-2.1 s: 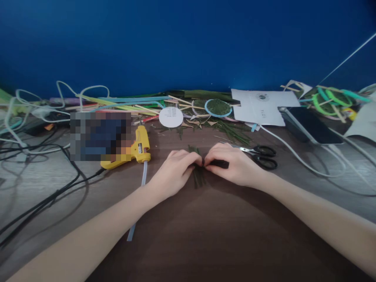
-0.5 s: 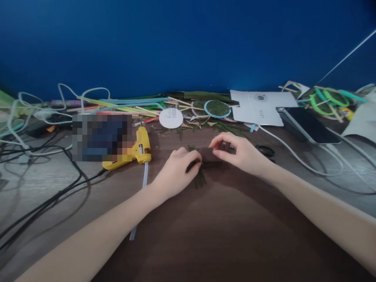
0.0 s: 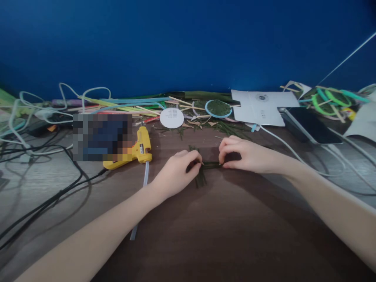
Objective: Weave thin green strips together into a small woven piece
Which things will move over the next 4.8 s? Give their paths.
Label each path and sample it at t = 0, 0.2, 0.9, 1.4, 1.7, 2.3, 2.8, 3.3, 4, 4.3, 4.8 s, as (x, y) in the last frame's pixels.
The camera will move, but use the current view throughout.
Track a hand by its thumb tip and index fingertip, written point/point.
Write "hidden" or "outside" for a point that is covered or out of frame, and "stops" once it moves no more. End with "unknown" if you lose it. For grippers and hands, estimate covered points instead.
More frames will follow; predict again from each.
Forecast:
right hand: (222, 166)/(224, 166) (221, 164)/(226, 166) (221, 163)/(226, 166) (225, 163)/(227, 166) (226, 162)/(228, 167) (226, 161)/(228, 168) (226, 157)/(226, 162) (220, 161)/(220, 160) (214, 176)/(204, 169) (215, 172)/(200, 167) (216, 169)/(199, 162)

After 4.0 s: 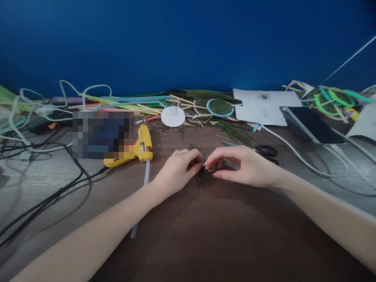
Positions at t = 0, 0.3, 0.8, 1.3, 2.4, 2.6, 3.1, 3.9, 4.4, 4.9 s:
thin green strip: hidden hidden hidden hidden hidden (230, 133) (230, 133) (229, 135) (224, 143) (211, 137)
left hand: (198, 164)/(201, 166) (201, 169)/(199, 170) (201, 166)/(200, 168) (201, 166)/(202, 167) (196, 165)/(202, 166) (197, 165)/(203, 168) (200, 167)/(201, 161) (183, 157)/(195, 157) (185, 155)/(194, 153) (194, 160)/(194, 147)
right hand: (216, 175)/(206, 167) (217, 171)/(201, 165) (218, 168)/(201, 160) (212, 168)/(212, 170) (213, 164)/(213, 163) (212, 164)/(213, 163) (232, 136)/(241, 139) (231, 141)/(237, 136) (228, 149)/(224, 142) (224, 144)/(217, 148)

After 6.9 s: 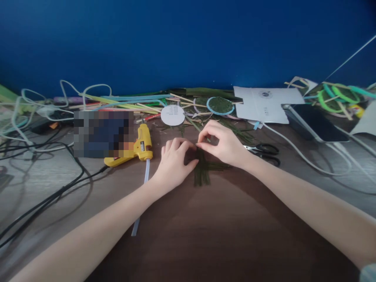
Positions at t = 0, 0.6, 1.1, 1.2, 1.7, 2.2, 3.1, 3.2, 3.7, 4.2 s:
thin green strip: (197, 130) (200, 139) (204, 153) (204, 155) (205, 158) (207, 160) (207, 158) (207, 158) hidden hidden
left hand: (195, 160)/(194, 152) (194, 160)/(193, 155) (194, 160)/(194, 154) (193, 160)/(194, 154) (194, 161)/(193, 154) (194, 160)/(195, 157) (196, 164)/(197, 160) stops
right hand: (199, 143)/(202, 145) (207, 136)/(199, 139) (209, 150)/(211, 150) (208, 154)/(211, 155) (212, 159)/(215, 159) (214, 162)/(218, 161) (212, 158)/(216, 159) (214, 157)/(214, 159) (200, 155)/(200, 149) (207, 151)/(204, 148)

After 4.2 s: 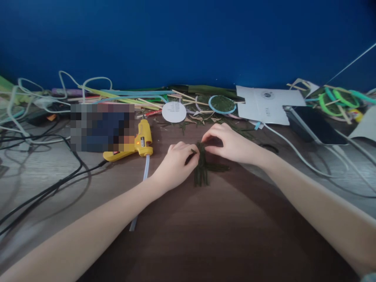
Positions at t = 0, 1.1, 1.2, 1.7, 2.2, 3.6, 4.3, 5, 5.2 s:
left hand: (196, 154)/(199, 159) (198, 161)/(200, 160) (199, 162)/(200, 160) (198, 163)/(199, 154) (196, 162)/(200, 154) (199, 159)/(201, 161) stops
right hand: (208, 149)/(204, 146) (208, 162)/(210, 162) (207, 161)/(209, 161) (208, 151)/(211, 147) (209, 159)/(214, 157) (209, 155)/(210, 148) (207, 157)/(207, 148) (209, 157)/(205, 149) (209, 154)/(205, 148)

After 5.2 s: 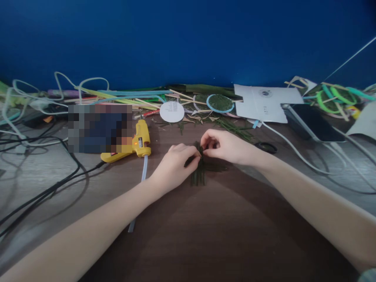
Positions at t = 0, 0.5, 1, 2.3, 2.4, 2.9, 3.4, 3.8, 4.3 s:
right hand: (207, 153)/(203, 148) (209, 153)/(207, 148) (210, 161)/(213, 162) (204, 144)/(205, 145) (204, 145)/(205, 143) (207, 146)/(204, 143) (207, 155)/(204, 151) (212, 155)/(206, 147) (203, 145)/(196, 146)

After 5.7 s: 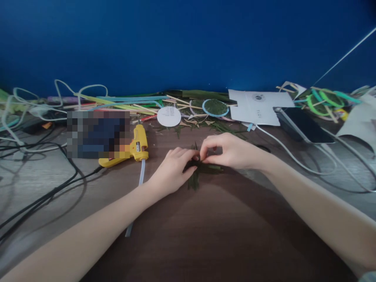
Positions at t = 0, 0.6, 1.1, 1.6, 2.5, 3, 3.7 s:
woven piece of green strips: (196, 168) (197, 168) (196, 166) (192, 160) stops
left hand: (194, 167)/(197, 162) (192, 167)/(200, 143) (190, 166)/(197, 145) (183, 163)/(189, 155) (184, 163)/(186, 158) stops
right hand: (206, 160)/(205, 163) (204, 153)/(203, 156) (200, 148)/(197, 145) (200, 161)/(197, 156) (201, 159)/(199, 157) stops

